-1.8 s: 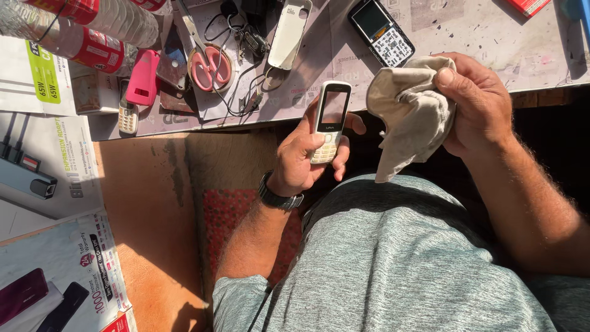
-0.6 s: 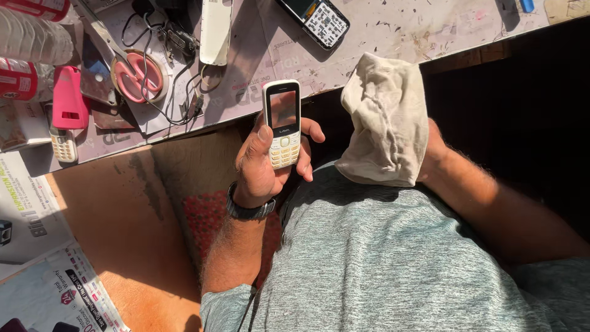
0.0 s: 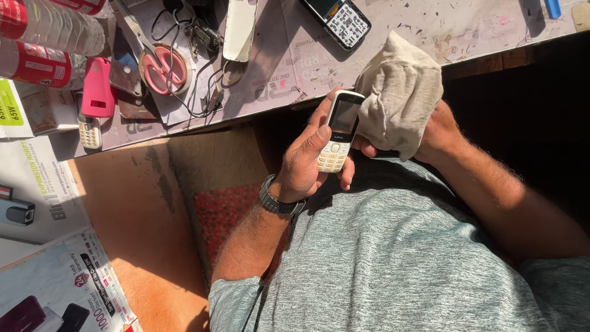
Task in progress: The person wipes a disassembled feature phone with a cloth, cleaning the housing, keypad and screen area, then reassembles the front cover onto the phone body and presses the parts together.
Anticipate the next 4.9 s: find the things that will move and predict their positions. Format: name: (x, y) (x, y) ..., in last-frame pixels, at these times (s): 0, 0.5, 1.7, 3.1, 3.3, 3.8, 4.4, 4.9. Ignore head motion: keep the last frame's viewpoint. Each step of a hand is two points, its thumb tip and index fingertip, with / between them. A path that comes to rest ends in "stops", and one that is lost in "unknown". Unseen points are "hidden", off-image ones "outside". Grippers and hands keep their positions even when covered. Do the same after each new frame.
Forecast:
white phone front cover with keypad: (340, 132) (343, 150) (339, 145) (324, 128) (331, 131) (338, 147) (339, 146) (343, 128)
off-white cleaning cloth: (399, 95) (362, 112) (358, 112) (394, 123) (405, 119) (365, 125) (368, 120) (405, 103)
left hand: (320, 123)/(338, 90) (328, 128)/(348, 103) (321, 127)/(343, 96) (297, 123)/(329, 87) (307, 123)/(338, 88) (335, 121)/(351, 92) (330, 122)/(349, 93) (315, 118)/(345, 94)
right hand: (399, 106)/(388, 96) (372, 123)/(355, 102) (366, 125)/(366, 87) (417, 106)/(380, 105) (413, 108)/(387, 101) (361, 138)/(357, 106) (352, 129)/(349, 100) (418, 90)/(381, 89)

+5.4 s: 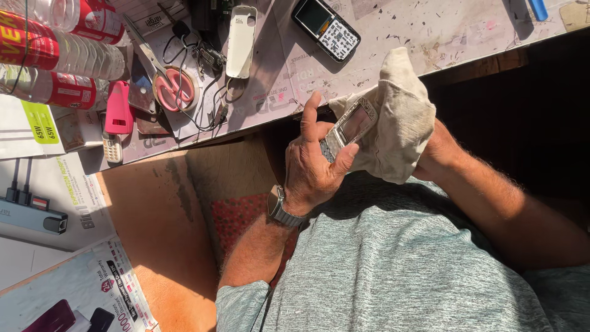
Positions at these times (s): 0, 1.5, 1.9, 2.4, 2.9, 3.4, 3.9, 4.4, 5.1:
white phone front cover with keypad: (348, 131) (349, 152) (348, 151) (343, 144) (342, 147) (343, 138) (343, 128) (336, 125) (343, 149)
off-white cleaning cloth: (396, 118) (377, 129) (379, 129) (373, 128) (371, 130) (374, 122) (402, 118) (396, 115) (370, 110)
left hand: (357, 145)/(313, 91) (356, 159)/(353, 123) (356, 157)/(353, 117) (358, 152)/(348, 110) (353, 152)/(350, 113) (358, 158)/(338, 107) (345, 155)/(324, 100) (331, 148)/(316, 100) (347, 155)/(333, 108)
right hand: (399, 123)/(378, 114) (370, 141)/(363, 122) (369, 131)/(362, 113) (375, 131)/(367, 107) (373, 135)/(361, 111) (364, 126)/(355, 112) (403, 93)/(381, 96) (389, 95)/(376, 96) (357, 128)/(360, 104)

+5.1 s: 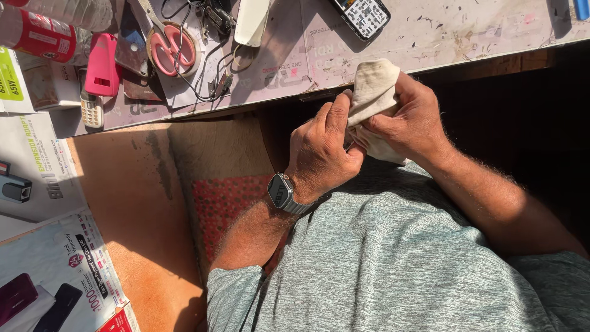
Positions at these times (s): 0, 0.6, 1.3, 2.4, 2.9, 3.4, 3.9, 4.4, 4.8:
white phone front cover with keypad: (349, 136) (349, 135) (349, 113) (314, 113) (273, 126) (314, 113) (343, 126) (358, 126) (354, 120)
off-white cleaning cloth: (374, 100) (375, 95) (409, 102) (399, 2) (154, 28) stops
left hand: (352, 143)/(346, 91) (354, 144)/(344, 94) (344, 133)/(333, 89) (320, 138)/(292, 99) (250, 138)/(300, 112) (292, 118)/(342, 107) (319, 127)/(368, 131) (335, 121)/(373, 134) (327, 110)/(367, 131)
right hand: (365, 116)/(370, 91) (368, 106)/(365, 84) (414, 82)/(400, 80) (352, 9)/outside (260, 54)/(254, 37) (363, 120)/(358, 109) (381, 121)/(371, 108) (386, 108)/(373, 113) (385, 95)/(368, 104)

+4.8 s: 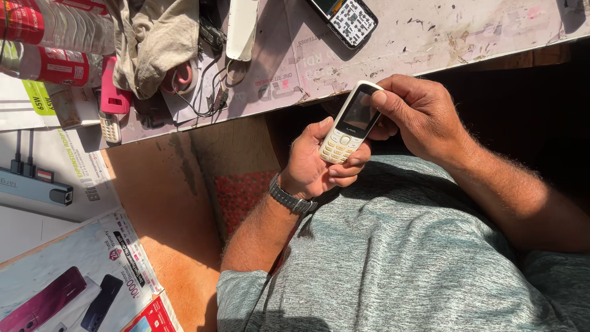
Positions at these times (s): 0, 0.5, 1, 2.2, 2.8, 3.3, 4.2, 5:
white phone front cover with keypad: (352, 124) (339, 123) (323, 137) (270, 138) (212, 156) (13, 6) outside (420, 108)
off-white cleaning cloth: (155, 41) (155, 41) (155, 41) (155, 41) (156, 19) (248, 18) outside (459, 105)
left hand: (326, 113)/(367, 134) (312, 117)/(365, 130) (300, 134)/(350, 143) (276, 144)/(279, 130) (223, 158)/(223, 145) (125, 34)/(5, 6) outside (414, 139)/(416, 121)
right hand: (381, 98)/(367, 106) (386, 97)/(365, 99) (351, 118)/(341, 123) outside outside unknown

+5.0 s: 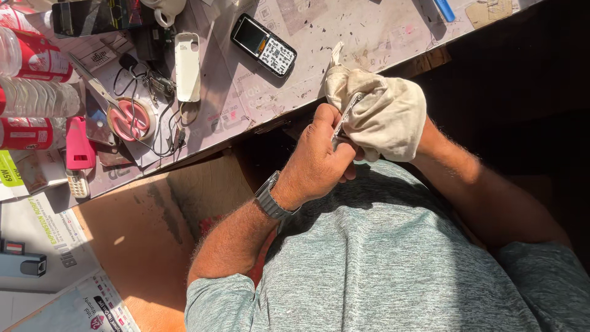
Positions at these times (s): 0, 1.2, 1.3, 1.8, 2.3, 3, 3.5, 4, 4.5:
white phone front cover with keypad: (345, 118) (326, 149) (331, 144) (315, 119) (302, 118) (299, 130) (298, 126) (300, 135) (305, 140)
off-white cleaning cloth: (380, 111) (364, 127) (372, 129) (369, 127) (354, 138) (360, 145) stops
left hand: (346, 144)/(345, 129) (337, 157)/(340, 144) (339, 157)/(339, 143) (309, 130)/(302, 105) (273, 106)/(317, 112) (261, 123)/(310, 115) (264, 132)/(311, 118) (262, 136)/(307, 126) (274, 144)/(313, 131)
right hand: (354, 131)/(350, 112) (347, 147)/(354, 136) (352, 146)/(358, 136) (340, 136)/(339, 125) (320, 148)/(325, 138) (327, 167)/(325, 144) (325, 163)/(331, 147) (327, 161)/(326, 143) (329, 167)/(326, 142)

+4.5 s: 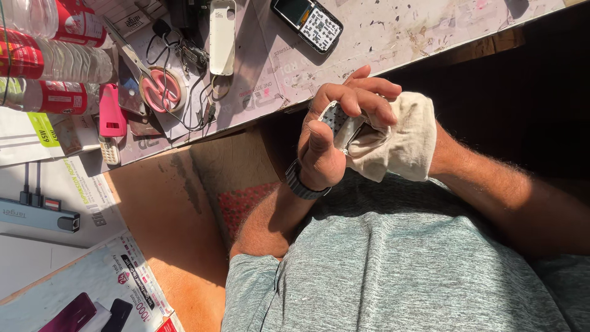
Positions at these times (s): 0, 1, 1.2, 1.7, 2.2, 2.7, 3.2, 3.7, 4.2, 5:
white phone front cover with keypad: (348, 127) (338, 136) (339, 132) (272, 140) (300, 149) (329, 133) (342, 120) (332, 120) (327, 106) (336, 110)
off-white cleaning cloth: (396, 136) (402, 138) (402, 135) (427, 102) (430, 136) (458, 148) (420, 147) (435, 125) (433, 106) (464, 114)
left hand: (315, 129)/(357, 118) (298, 133)/(343, 118) (296, 128)/(342, 115) (199, 138)/(256, 116) (231, 141)/(290, 126) (275, 114)/(328, 110) (309, 106)/(352, 100) (290, 109)/(332, 96) (282, 87)/(334, 76) (289, 83)/(338, 84)
right hand: (365, 156)/(363, 129) (358, 154)/(365, 135) (365, 152)/(368, 128) (394, 121)/(376, 90) (397, 143)/(372, 113) (411, 138)/(399, 99) (378, 133)/(369, 118) (381, 123)/(375, 106) (368, 106)/(372, 92) (391, 105)/(387, 107)

